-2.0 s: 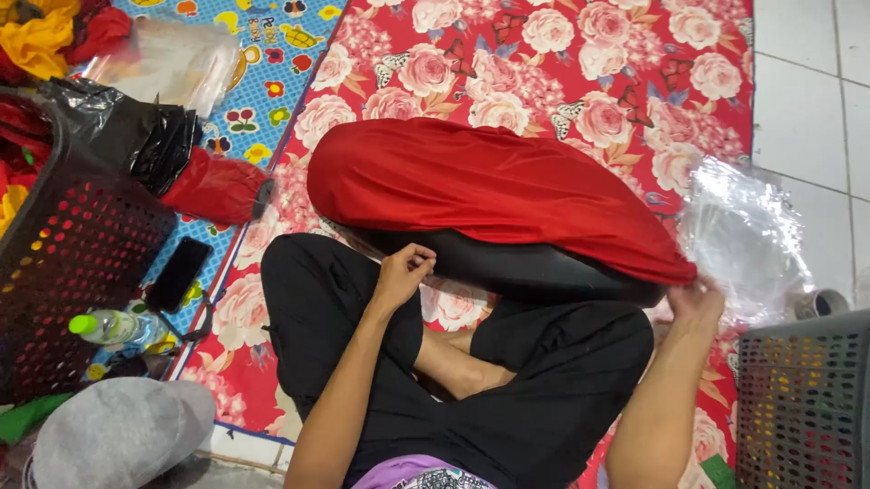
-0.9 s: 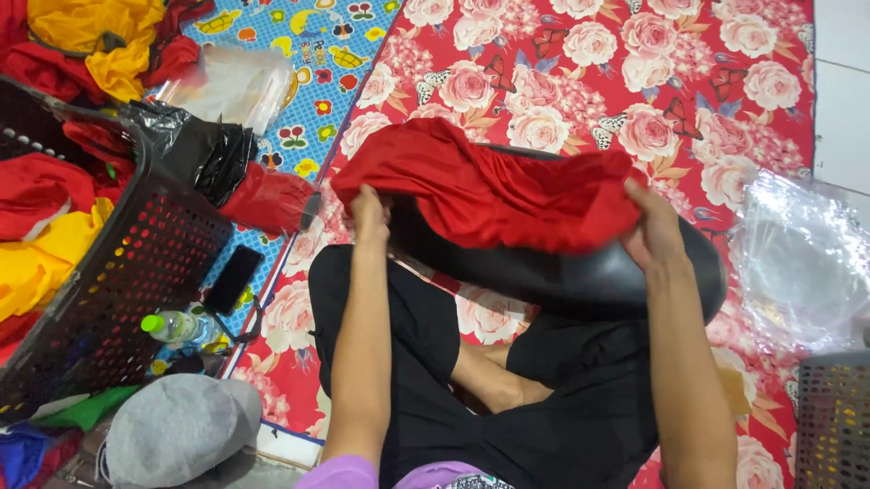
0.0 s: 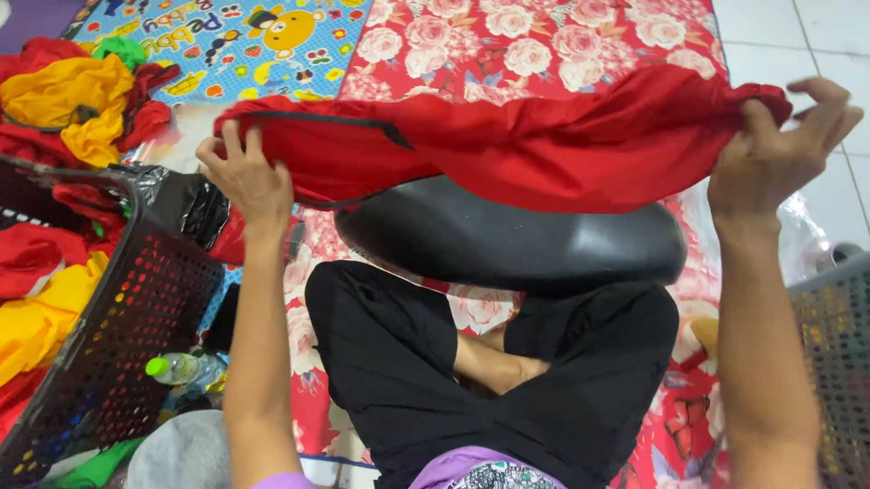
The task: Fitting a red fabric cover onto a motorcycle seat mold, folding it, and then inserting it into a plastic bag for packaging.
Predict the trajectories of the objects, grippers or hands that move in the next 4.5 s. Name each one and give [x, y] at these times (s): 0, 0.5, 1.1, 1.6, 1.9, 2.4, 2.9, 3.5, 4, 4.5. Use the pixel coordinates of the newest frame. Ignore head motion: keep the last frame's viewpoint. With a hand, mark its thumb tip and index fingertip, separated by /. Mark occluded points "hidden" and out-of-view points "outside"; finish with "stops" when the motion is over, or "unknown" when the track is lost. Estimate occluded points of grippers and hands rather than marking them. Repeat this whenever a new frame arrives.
red fabric seat cover: [503, 149] [569, 226] [531, 248] [501, 271] [485, 273] [490, 281] [494, 262] [525, 247] [518, 267] [538, 127]
left hand: [267, 164]/[255, 135] [301, 245]/[353, 234] [280, 188]/[280, 179] [246, 208]/[240, 198] [240, 201]/[236, 192] [262, 230]/[257, 222] [234, 215]/[248, 202] [283, 211]/[295, 187] [284, 222]/[292, 209] [263, 88]/[277, 79]
right hand: [773, 134]/[747, 126] [846, 162]/[839, 155] [831, 221]/[832, 214] [799, 235]/[793, 218] [764, 239]/[770, 234] [746, 254]/[754, 250] [786, 264]/[751, 242] [803, 246]/[794, 241] [776, 263]/[794, 240] unknown

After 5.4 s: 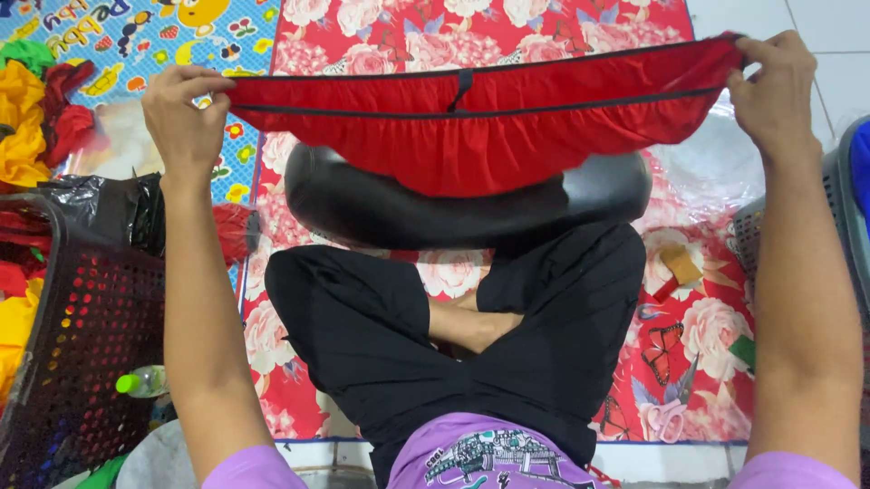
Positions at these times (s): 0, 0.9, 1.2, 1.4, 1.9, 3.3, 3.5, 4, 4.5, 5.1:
red fabric seat cover: [476, 129] [479, 140] [474, 139] [466, 139] stops
left hand: [221, 89]/[231, 81] [305, 185]/[312, 187] [303, 185]/[301, 184] [306, 187]/[302, 180] [312, 197]/[302, 183] [307, 201]/[299, 191] [303, 193]/[295, 182] [294, 163]/[286, 152] [304, 163]/[296, 162] [298, 163]/[285, 165]
right hand: [737, 70]/[732, 42] [633, 179]/[659, 164] [633, 157]/[669, 155] [627, 177]/[646, 173] [580, 178]/[588, 170] [458, 189]/[456, 188] [455, 189]/[456, 186] [453, 185]/[454, 187] [451, 182]/[452, 182] [449, 178]/[450, 177]

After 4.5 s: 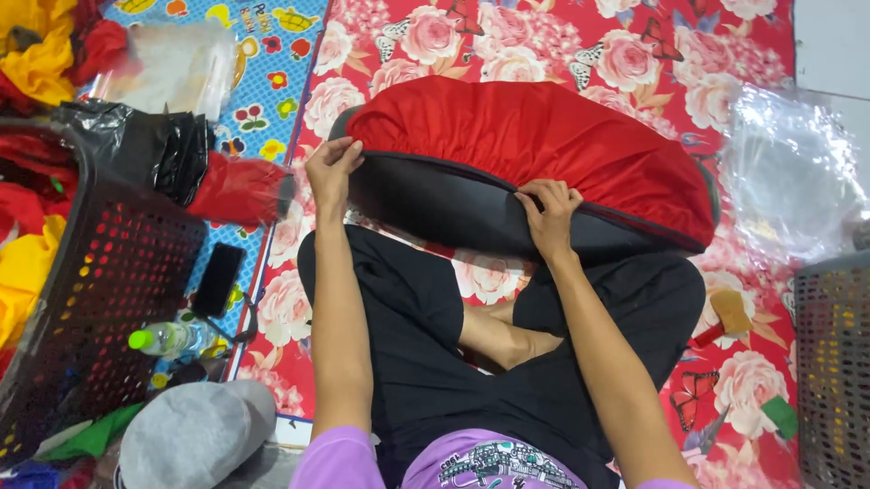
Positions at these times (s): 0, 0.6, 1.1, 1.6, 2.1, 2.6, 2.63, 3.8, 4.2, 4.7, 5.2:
red fabric seat cover: [533, 143] [537, 144] [535, 141] [555, 149] [547, 145] [559, 148] [560, 148] [545, 139] [546, 137] [537, 138] [538, 140]
left hand: [361, 140]/[351, 137] [354, 139]/[338, 138] [346, 134]/[333, 134] [388, 139]/[373, 133] [449, 172]/[449, 171] [516, 202]/[526, 194] [521, 202]/[531, 193] [518, 182]/[524, 189] [526, 185]/[535, 183] [535, 190]/[550, 192] [543, 203]/[578, 193]
right hand: [517, 189]/[518, 190] [515, 184]/[517, 183] [515, 188]/[516, 188] [518, 195]/[530, 185] [517, 190]/[520, 187] [531, 195]/[535, 192] [540, 195]/[544, 191] [706, 238]/[716, 231] [703, 234]/[711, 224] [699, 239]/[706, 229] [698, 240]/[705, 231]

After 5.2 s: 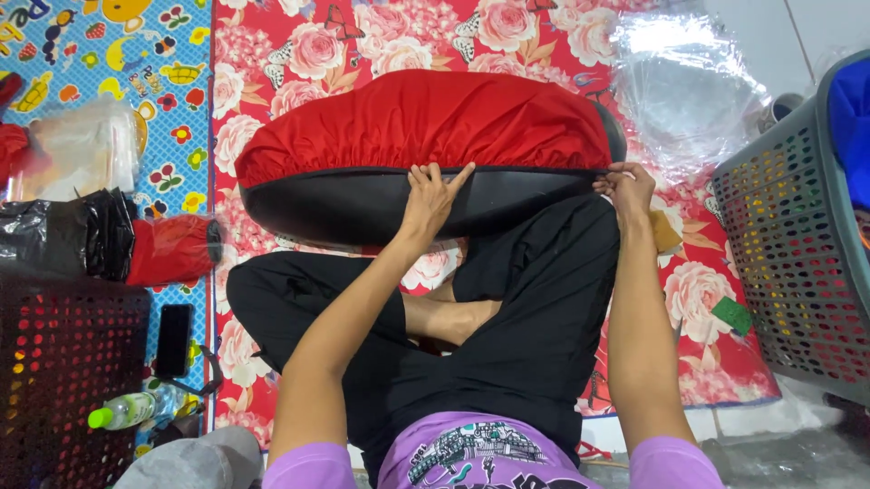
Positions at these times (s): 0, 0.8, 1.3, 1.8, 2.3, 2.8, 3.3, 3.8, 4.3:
red fabric seat cover: [428, 122] [428, 133] [458, 166] [451, 194] [449, 192] [426, 195] [421, 197] stops
left hand: [447, 180]/[474, 162] [428, 193]/[451, 164] [445, 210]/[436, 194] [432, 238]/[440, 232] [433, 259]/[430, 268] [438, 265]/[433, 271] [444, 267]/[436, 272] [439, 271]/[432, 279] [445, 273]/[435, 279]
right hand: [607, 175]/[611, 164] [623, 209]/[649, 208] [588, 311]/[590, 297] [515, 333]/[516, 322] [417, 89]/[412, 86] [338, 125]/[339, 107] [326, 115]/[343, 117] [333, 134]/[341, 141] [352, 136]/[343, 136]

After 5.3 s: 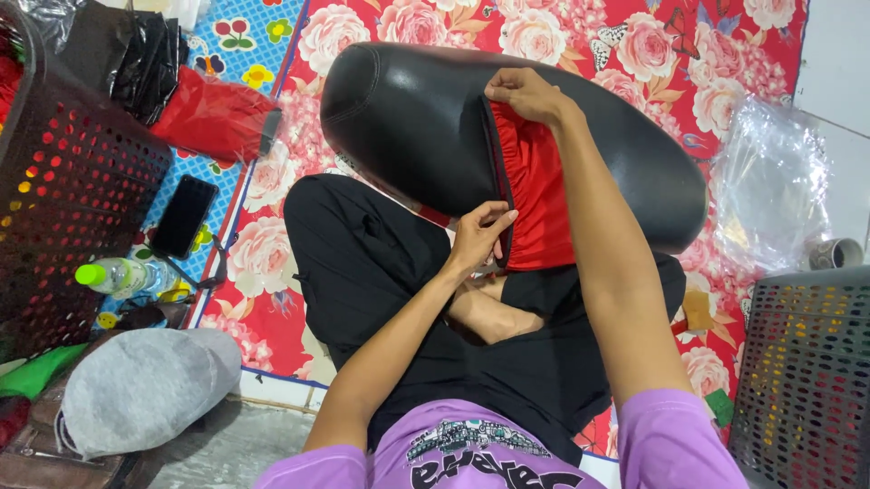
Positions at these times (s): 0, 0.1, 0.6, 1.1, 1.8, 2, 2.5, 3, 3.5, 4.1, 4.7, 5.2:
red fabric seat cover: [537, 190] [537, 190] [537, 188] [534, 194] [532, 191] [533, 195] [528, 192] [563, 162] [595, 100] [566, 145] [553, 149] [555, 160]
left hand: [513, 213]/[512, 209] [514, 212]/[515, 206] [509, 214]/[504, 210] [507, 215]/[495, 205] [510, 229]/[490, 221] [512, 242]/[484, 231] [515, 264]/[499, 256] [465, 177]/[460, 161] [509, 32]/[505, 20] [471, 83]/[488, 73] [474, 177]/[511, 157] [486, 249]/[500, 240]
right hand: [489, 87]/[490, 101] [488, 87]/[489, 101] [491, 81]/[490, 93] [485, 88]/[481, 97] [484, 91]/[478, 94] [478, 101]/[472, 89] [479, 107]/[493, 99] [686, 57]/[687, 36] [772, 82]/[772, 64] [527, 264]/[539, 266] [502, 269]/[510, 266] [494, 275]/[504, 266]

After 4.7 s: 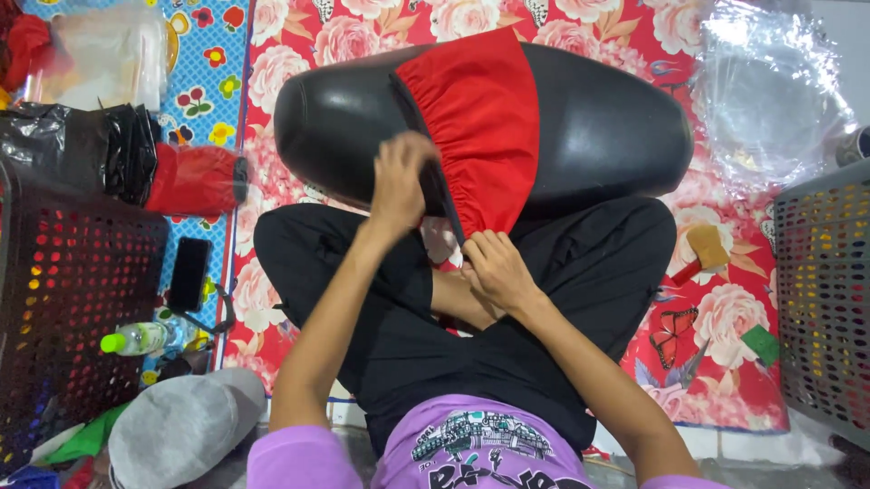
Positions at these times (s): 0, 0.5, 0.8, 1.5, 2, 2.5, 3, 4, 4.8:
red fabric seat cover: [478, 129] [477, 141] [475, 147] [481, 145] [482, 140] [483, 143] [477, 139] [484, 130] [489, 129]
left hand: [410, 178]/[436, 150] [447, 242]/[454, 231] [438, 241]/[447, 228] [432, 200]/[426, 189] [437, 190]/[445, 195] [447, 188]/[437, 193] [431, 202]/[446, 196] [445, 147]/[443, 153] [476, 169]/[480, 140]
right hand: [462, 258]/[469, 254] [441, 269]/[449, 258] [461, 263]/[453, 231] [450, 273]/[441, 260] [450, 274]/[440, 261] [448, 275]/[443, 258] [455, 229]/[450, 220] [500, 167]/[500, 147] [492, 189]/[491, 160]

